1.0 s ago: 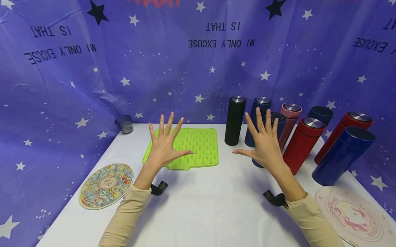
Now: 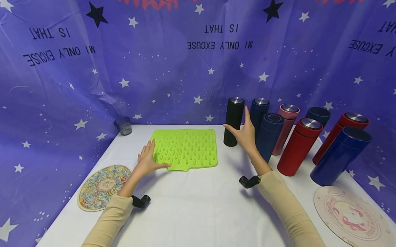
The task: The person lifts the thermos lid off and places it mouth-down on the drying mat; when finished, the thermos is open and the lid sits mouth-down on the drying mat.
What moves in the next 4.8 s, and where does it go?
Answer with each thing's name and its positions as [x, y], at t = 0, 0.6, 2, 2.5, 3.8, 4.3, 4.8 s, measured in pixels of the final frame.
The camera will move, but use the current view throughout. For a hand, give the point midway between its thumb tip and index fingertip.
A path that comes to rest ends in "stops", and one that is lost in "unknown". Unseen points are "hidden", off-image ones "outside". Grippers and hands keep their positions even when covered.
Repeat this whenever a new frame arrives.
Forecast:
black thermos body: [233, 124] [233, 125] [226, 135] [222, 146] [231, 160] [227, 154] [229, 154]
black lid with silver top: [236, 102] [236, 102] [222, 110] [205, 136] [200, 154] [200, 146] [202, 149]
left hand: [159, 152] [156, 157] [174, 141] [198, 140] [202, 157] [203, 148] [204, 150]
right hand: [235, 116] [234, 117] [225, 128] [219, 147] [225, 161] [225, 157] [227, 156]

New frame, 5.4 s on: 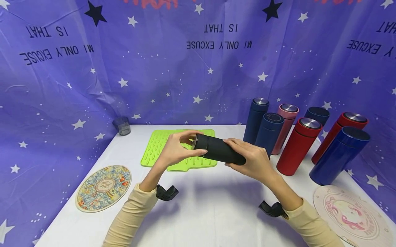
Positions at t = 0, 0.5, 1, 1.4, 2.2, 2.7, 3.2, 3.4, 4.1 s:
black lid with silver top: [200, 143] [203, 147] [202, 143] [203, 147] [202, 148] [202, 147] [203, 146] [202, 145] [193, 137]
left hand: [203, 145] [202, 148] [202, 143] [202, 148] [203, 149] [204, 148] [202, 148] [202, 145] [192, 137]

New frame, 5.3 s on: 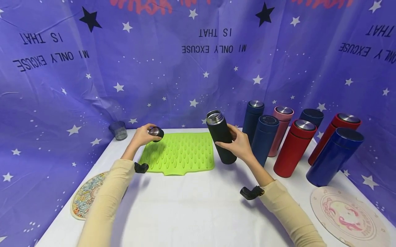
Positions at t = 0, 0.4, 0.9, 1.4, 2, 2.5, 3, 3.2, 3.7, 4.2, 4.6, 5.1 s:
black thermos body: [222, 139] [220, 137] [219, 136] [221, 135] [222, 129] [222, 123] stops
left hand: [156, 132] [155, 134] [156, 135] [154, 133] [161, 153] [159, 163] stops
right hand: [220, 134] [220, 133] [219, 133] [220, 130] [222, 123] [221, 117] [221, 118] [221, 118] [222, 118] [223, 123] [237, 136] [271, 137]

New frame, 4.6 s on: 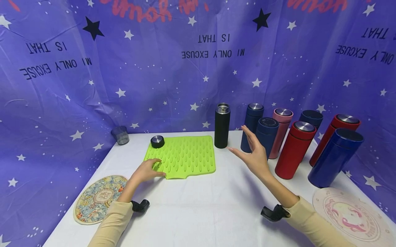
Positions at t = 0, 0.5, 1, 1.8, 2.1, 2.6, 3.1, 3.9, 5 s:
matte blue thermos body: [265, 142] [265, 142] [263, 147] [260, 149] [253, 150] [236, 157] [227, 158] [231, 162] [229, 161]
blue lid with dark top: [268, 125] [268, 125] [268, 125] [265, 125] [254, 124] [223, 137] [207, 151] [204, 159] [204, 157]
left hand: [161, 168] [162, 168] [161, 167] [179, 156] [191, 149] [204, 143] [207, 153] [205, 161] [205, 158]
right hand: [236, 138] [270, 138] [269, 141] [264, 141] [256, 142] [234, 151] [223, 159] [225, 164] [225, 163]

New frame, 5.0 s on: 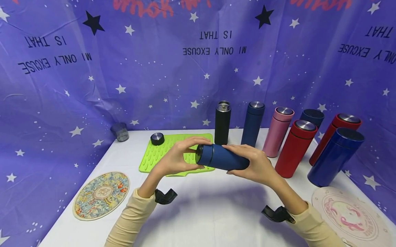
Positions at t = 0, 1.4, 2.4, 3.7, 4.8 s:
matte blue thermos body: [230, 159] [234, 157] [230, 159] [233, 161] [228, 149]
blue lid with dark top: [204, 155] [206, 151] [205, 155] [206, 156] [191, 140]
left hand: [205, 156] [206, 152] [207, 155] [206, 156] [190, 142]
right hand: [226, 162] [226, 160] [226, 163] [228, 162] [229, 153]

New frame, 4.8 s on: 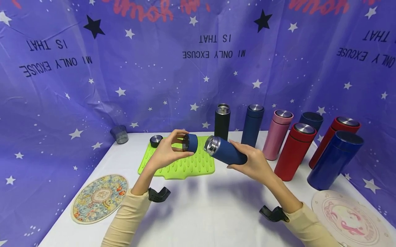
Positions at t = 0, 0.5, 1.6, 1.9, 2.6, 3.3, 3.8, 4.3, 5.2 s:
matte blue thermos body: [227, 152] [231, 147] [224, 142] [224, 141] stops
blue lid with dark top: [190, 143] [180, 140] [173, 139] stops
left hand: [189, 144] [180, 140] [173, 138] [174, 139] [173, 139] [172, 156] [167, 165] [165, 170] [166, 170]
right hand: [228, 155] [228, 143] [225, 135] [224, 134] [223, 132] [223, 131] [234, 135] [253, 126] [254, 124]

